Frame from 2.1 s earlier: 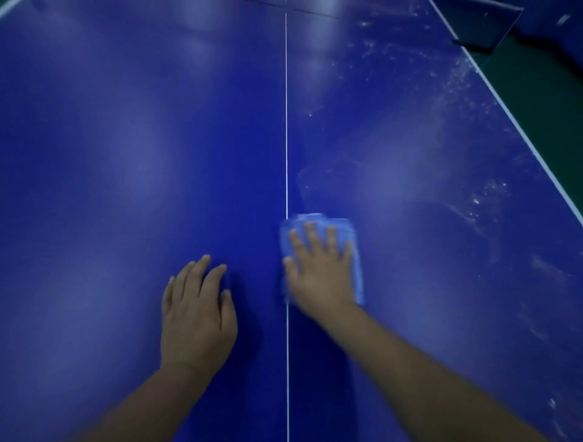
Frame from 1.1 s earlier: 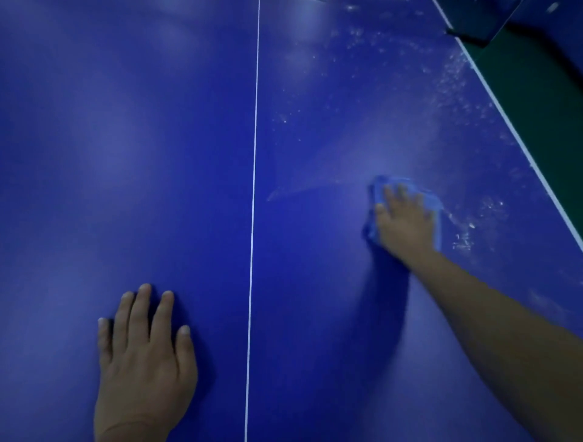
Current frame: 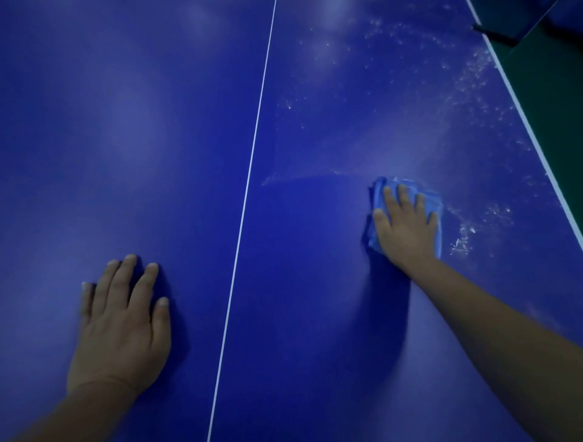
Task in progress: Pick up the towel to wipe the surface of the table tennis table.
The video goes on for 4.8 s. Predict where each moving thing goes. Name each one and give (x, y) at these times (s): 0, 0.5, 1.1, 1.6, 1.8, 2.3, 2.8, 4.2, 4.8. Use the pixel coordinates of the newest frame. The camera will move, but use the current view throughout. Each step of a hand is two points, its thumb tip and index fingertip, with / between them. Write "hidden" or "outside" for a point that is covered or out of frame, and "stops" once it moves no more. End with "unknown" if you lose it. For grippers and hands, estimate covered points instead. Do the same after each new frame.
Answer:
blue towel: (406, 218) (321, 239) (360, 289) (326, 306) (333, 374) (297, 294) (423, 355) outside outside
left hand: (159, 299)/(147, 272) (161, 298)/(147, 269) (160, 300)/(146, 269) (160, 300)/(147, 266) (160, 300)/(147, 264) outside outside outside outside
right hand: (379, 211)/(389, 188) (288, 249)/(282, 217) (329, 301)/(323, 266) (289, 322)/(284, 283) (311, 411)/(288, 374) (257, 311)/(251, 271) (388, 347)/(392, 308) outside outside

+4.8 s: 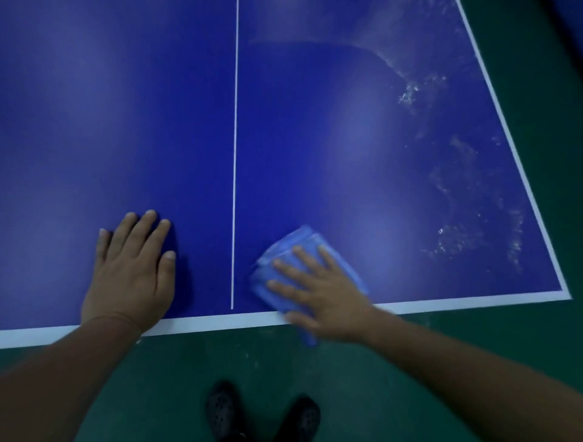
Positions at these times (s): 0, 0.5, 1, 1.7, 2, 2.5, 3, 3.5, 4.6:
blue towel: (310, 282) (307, 271) (360, 263) (496, 259) (516, 261) (551, 241) (533, 261) (542, 262) (521, 269)
left hand: (167, 250)/(158, 222) (165, 250)/(156, 222) (171, 252)/(158, 219) (409, 275)/(384, 248) (434, 277)/(411, 249) (432, 277)/(406, 252) (434, 277)/(405, 254) (434, 277)/(403, 256) (430, 278)/(400, 259)
right hand: (286, 309)/(270, 277) (272, 282)/(275, 245) (334, 265)/(339, 231) (480, 253)/(481, 231) (496, 254)/(499, 233) (566, 230)/(551, 227) (524, 255)/(519, 245) (533, 256)/(535, 245) (510, 267)/(504, 252)

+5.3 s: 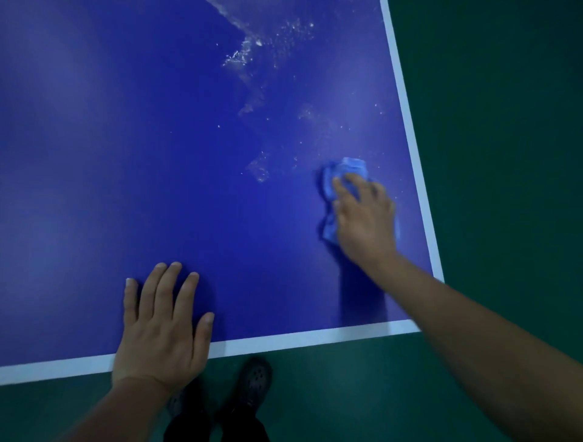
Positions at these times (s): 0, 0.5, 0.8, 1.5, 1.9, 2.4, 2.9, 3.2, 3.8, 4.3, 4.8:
blue towel: (355, 204) (408, 172) (395, 266) (424, 290) (326, 269) (295, 246) (245, 173) (353, 145) (406, 103) (377, 131) (391, 143)
left hand: (208, 306)/(184, 280) (208, 307)/(183, 281) (207, 309)/(184, 279) (206, 312)/(184, 280) (205, 311)/(187, 278) (205, 305)/(184, 284) (245, 269)/(213, 258) (267, 263)/(233, 254) stops
right hand: (340, 205)/(339, 184) (417, 158)/(415, 145) (384, 258)/(384, 240) (414, 291)/(418, 270) (311, 271)/(313, 245) (279, 250)/(279, 227) (227, 179)/(221, 144) (341, 147)/(339, 123) (406, 94)/(405, 82) (365, 128)/(364, 116) (377, 137)/(374, 125)

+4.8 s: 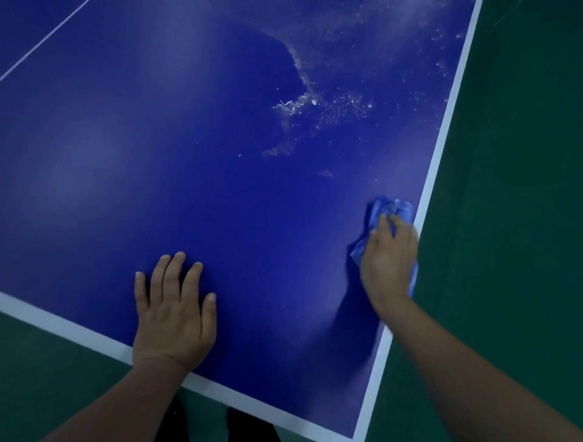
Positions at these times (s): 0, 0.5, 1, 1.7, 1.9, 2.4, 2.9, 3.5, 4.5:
blue towel: (389, 242) (315, 243) (153, 171) (357, 159) (402, 179) (452, 200) (390, 200) (331, 221) (390, 235)
right hand: (377, 231)/(381, 218) (302, 242)/(301, 226) (124, 171)/(130, 144) (343, 148)/(354, 134) (392, 168)/(402, 155) (478, 181)/(461, 188) (380, 187)/(380, 183) (307, 221)/(309, 196) (371, 227)/(382, 205)

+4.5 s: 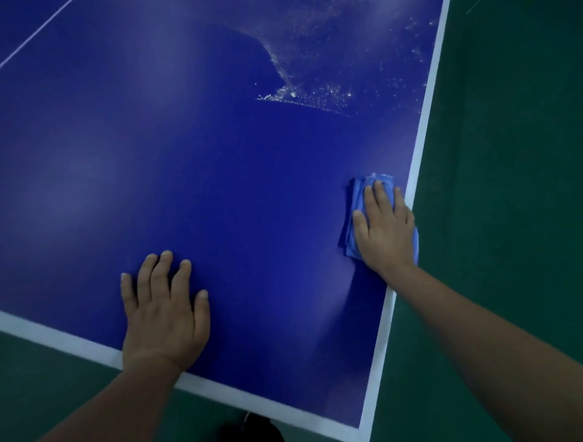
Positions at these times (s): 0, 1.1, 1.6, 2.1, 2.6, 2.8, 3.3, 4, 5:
blue towel: (380, 219) (336, 381) (332, 292) (272, 228) (348, 184) (384, 175) (225, 123) (375, 111) (429, 81)
left hand: (201, 291)/(182, 268) (194, 289)/(180, 265) (194, 287)/(176, 261) (192, 286)/(169, 254) (197, 278)/(167, 265) (213, 244)/(183, 250) (286, 193)/(250, 196) (300, 188)/(270, 188) (300, 187)/(270, 185)
right hand: (359, 212)/(369, 190) (315, 401)/(295, 366) (308, 303)/(295, 274) (244, 242)/(231, 214) (330, 193)/(318, 169) (366, 175)/(361, 155) (200, 120)/(195, 96) (360, 101)/(359, 86) (423, 70)/(421, 66)

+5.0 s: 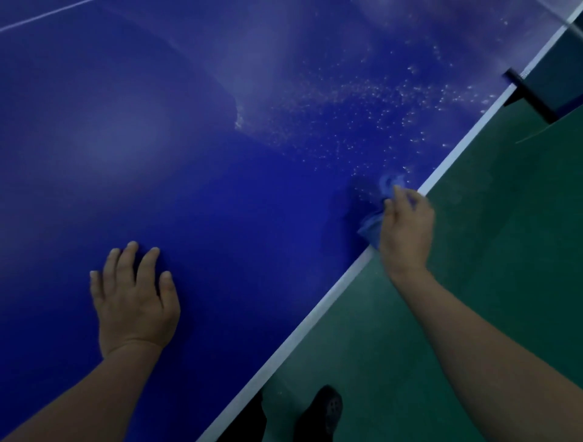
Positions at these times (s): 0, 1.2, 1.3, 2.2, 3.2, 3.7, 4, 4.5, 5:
blue towel: (386, 213) (250, 203) (300, 217) (287, 225) (350, 222) (325, 183) (275, 213) (268, 179) (233, 103)
left hand: (162, 273)/(147, 253) (162, 274)/(150, 255) (162, 274)/(149, 254) (161, 274)/(148, 254) (161, 273)/(148, 254) (162, 274)/(151, 255) (163, 275)/(153, 258) (162, 261)/(146, 257) (168, 206)/(139, 202)
right hand: (382, 200)/(386, 193) (236, 200)/(236, 175) (289, 214)/(289, 190) (276, 232)/(265, 217) (339, 226)/(336, 205) (310, 185)/(308, 166) (264, 224)/(244, 211) (274, 195)/(242, 192) (231, 119)/(204, 110)

